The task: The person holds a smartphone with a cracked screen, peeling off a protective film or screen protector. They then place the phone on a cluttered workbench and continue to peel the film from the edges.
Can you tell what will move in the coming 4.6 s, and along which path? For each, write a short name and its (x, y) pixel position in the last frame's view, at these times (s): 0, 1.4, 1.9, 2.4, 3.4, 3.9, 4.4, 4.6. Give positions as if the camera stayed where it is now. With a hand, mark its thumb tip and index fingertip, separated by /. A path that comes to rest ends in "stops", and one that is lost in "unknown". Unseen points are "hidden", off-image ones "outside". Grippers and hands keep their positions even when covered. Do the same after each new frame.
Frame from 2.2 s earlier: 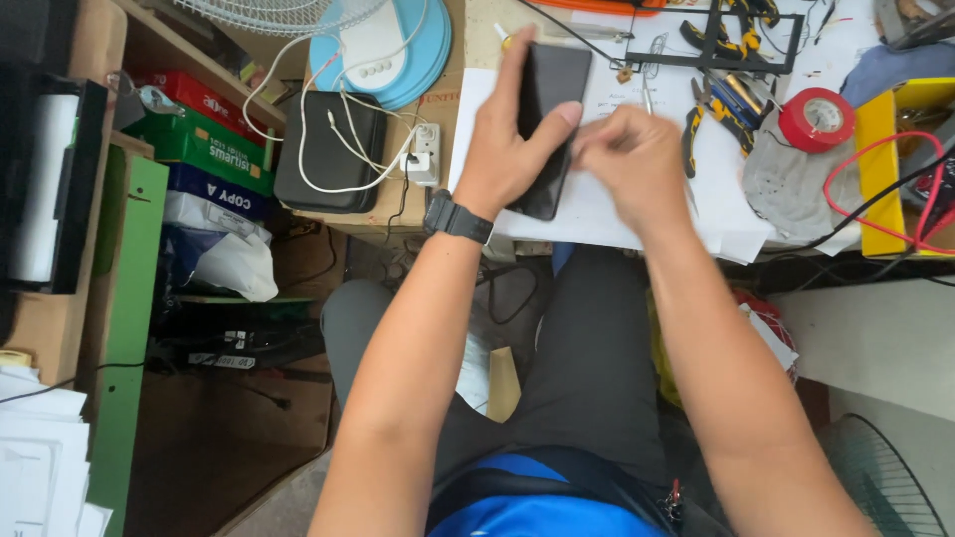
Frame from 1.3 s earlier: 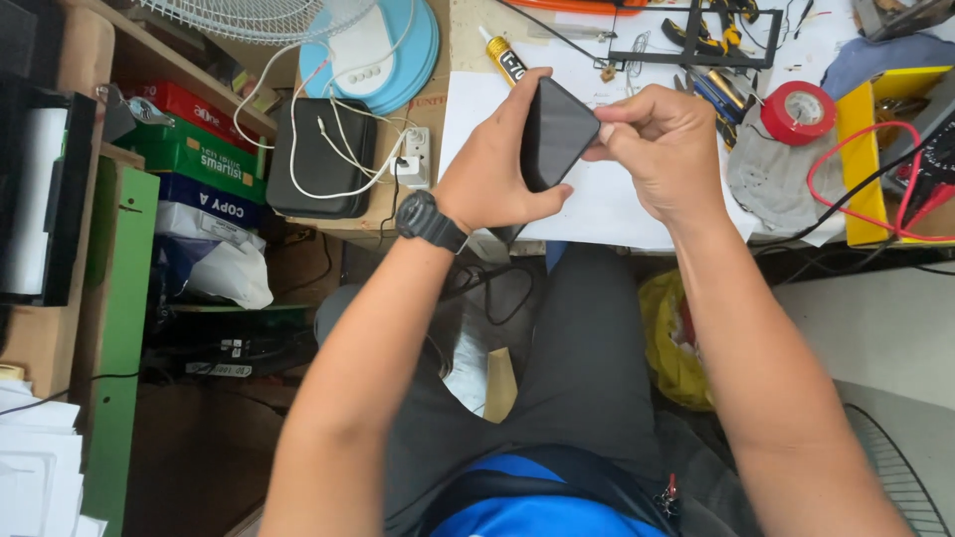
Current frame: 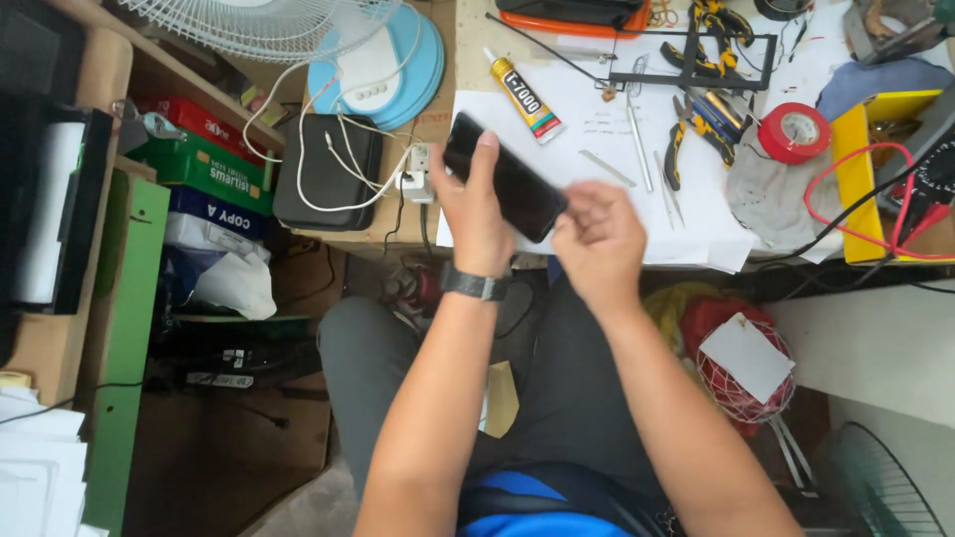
black smartphone: (506, 178) (519, 158) (519, 143) (530, 136) (541, 137) (542, 143) stops
left hand: (491, 128)/(432, 141) (510, 134)/(506, 64) (514, 134)/(506, 41) (531, 169)/(513, 31) (518, 220)/(503, 89) (512, 224)/(508, 96) (504, 215)/(510, 104) (507, 214)/(513, 118)
right hand: (566, 218)/(579, 189) (527, 217)/(536, 218) (521, 207)/(532, 209) (524, 186)/(544, 194) (562, 176)/(595, 86) (578, 156)/(601, 109) (597, 138)/(602, 112) (598, 150)/(602, 131)

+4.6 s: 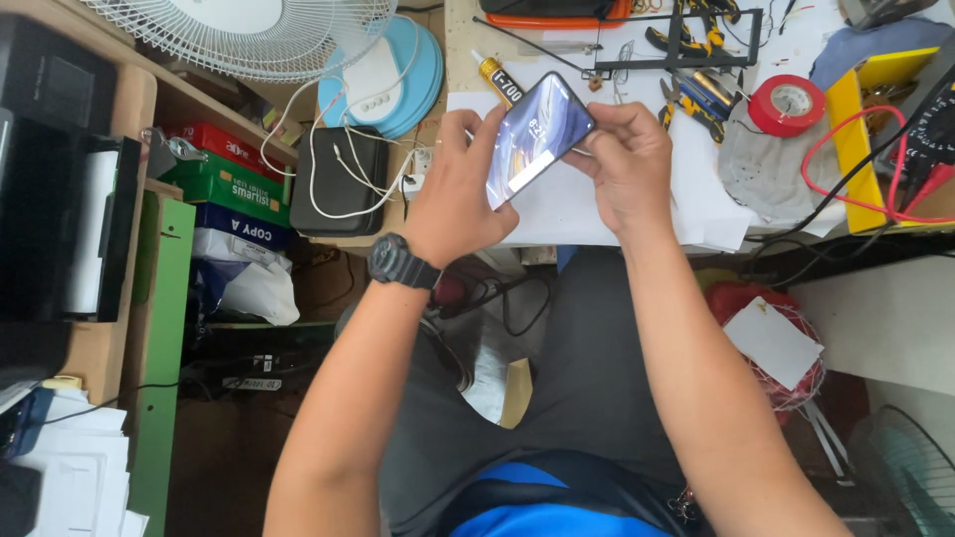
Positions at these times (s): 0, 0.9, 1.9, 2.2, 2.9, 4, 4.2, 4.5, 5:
black smartphone: (536, 137) (531, 160) (538, 165) (539, 161) (535, 161) (529, 162) (529, 162) (533, 158) (540, 149)
left hand: (504, 203)/(501, 110) (514, 219)/(488, 147) (524, 221)/(497, 156) (528, 218)/(500, 154) (522, 205)/(502, 149) (526, 216)/(491, 143) (533, 217)/(493, 141) (536, 214)/(492, 133) (538, 214)/(485, 133)
right hand: (590, 135)/(592, 116) (578, 154)/(575, 131) (585, 156)/(578, 136) (589, 155)/(578, 126) (583, 151)/(576, 126) (578, 124)/(569, 121) (571, 125)/(563, 125) (584, 116)/(566, 111) (603, 101)/(584, 93)

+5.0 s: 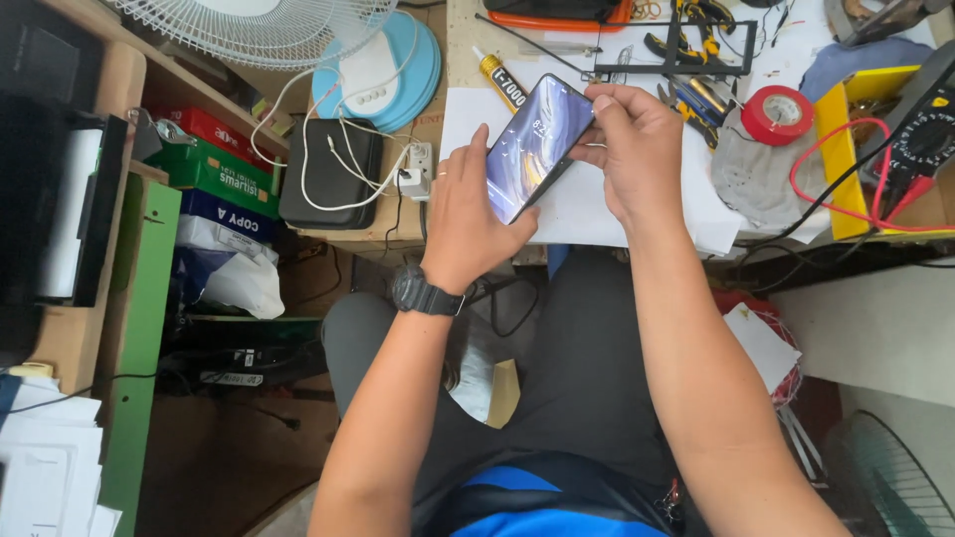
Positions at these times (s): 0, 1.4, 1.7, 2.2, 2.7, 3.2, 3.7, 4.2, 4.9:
black smartphone: (537, 146) (487, 276) (491, 276) (480, 267) (476, 267) (477, 269) (478, 271) (478, 271) (495, 285)
left hand: (532, 212)/(483, 128) (479, 290)/(504, 249) (483, 294)/(493, 250) (483, 304)/(464, 244) (487, 310)/(450, 245) (486, 314)/(445, 246) (490, 314)/(445, 247) (488, 315)/(439, 249) (488, 300)/(496, 256)
right hand: (601, 101)/(583, 93) (492, 275)/(491, 268) (492, 279)/(491, 271) (497, 282)/(495, 272) (491, 288)/(493, 283) (492, 292)/(494, 285) (496, 292)/(497, 289) (500, 289)/(500, 289) (504, 284)/(500, 279)

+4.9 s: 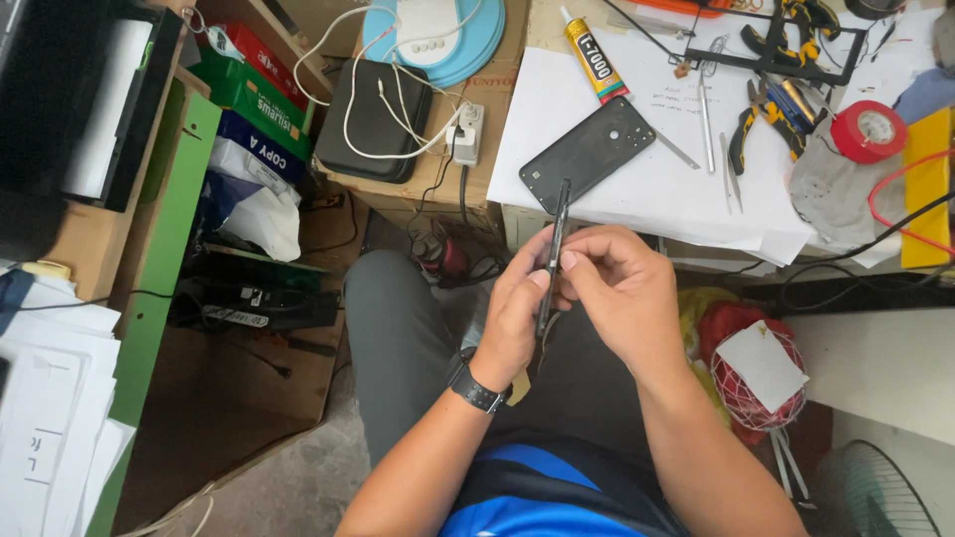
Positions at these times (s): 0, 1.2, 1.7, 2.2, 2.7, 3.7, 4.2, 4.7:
left hand: (543, 273)/(550, 230) (557, 283)/(556, 225) (555, 282)/(552, 226) (560, 282)/(542, 218) (562, 281)/(545, 216) (553, 280)/(541, 218) stops

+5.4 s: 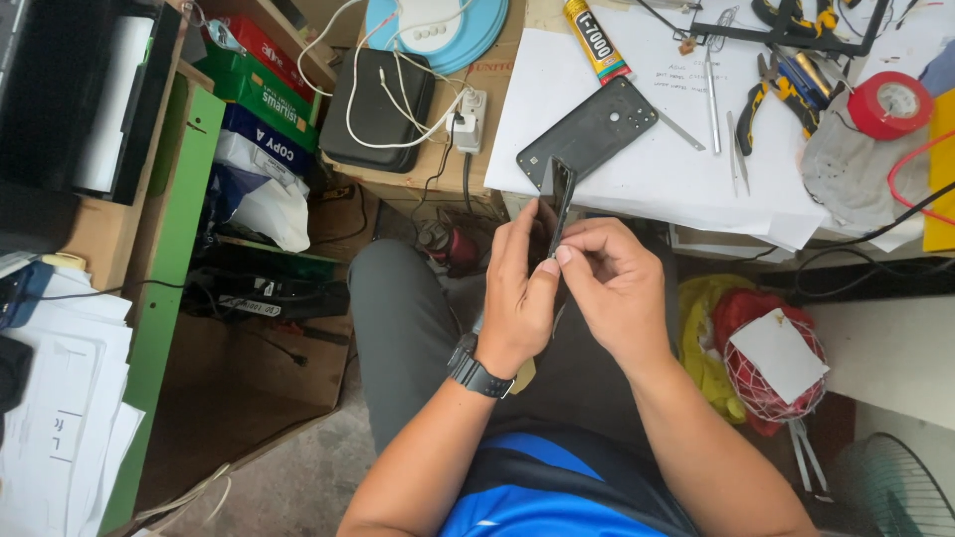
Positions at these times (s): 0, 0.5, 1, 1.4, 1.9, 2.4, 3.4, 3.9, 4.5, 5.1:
left hand: (550, 267)/(534, 202) (552, 267)/(540, 202) (554, 267)/(538, 201) (556, 267)/(537, 200) (560, 266)/(537, 198) (559, 267)/(538, 199) (554, 263)/(553, 207) (555, 262)/(557, 207) (553, 260)/(553, 205) (556, 260)/(550, 201)

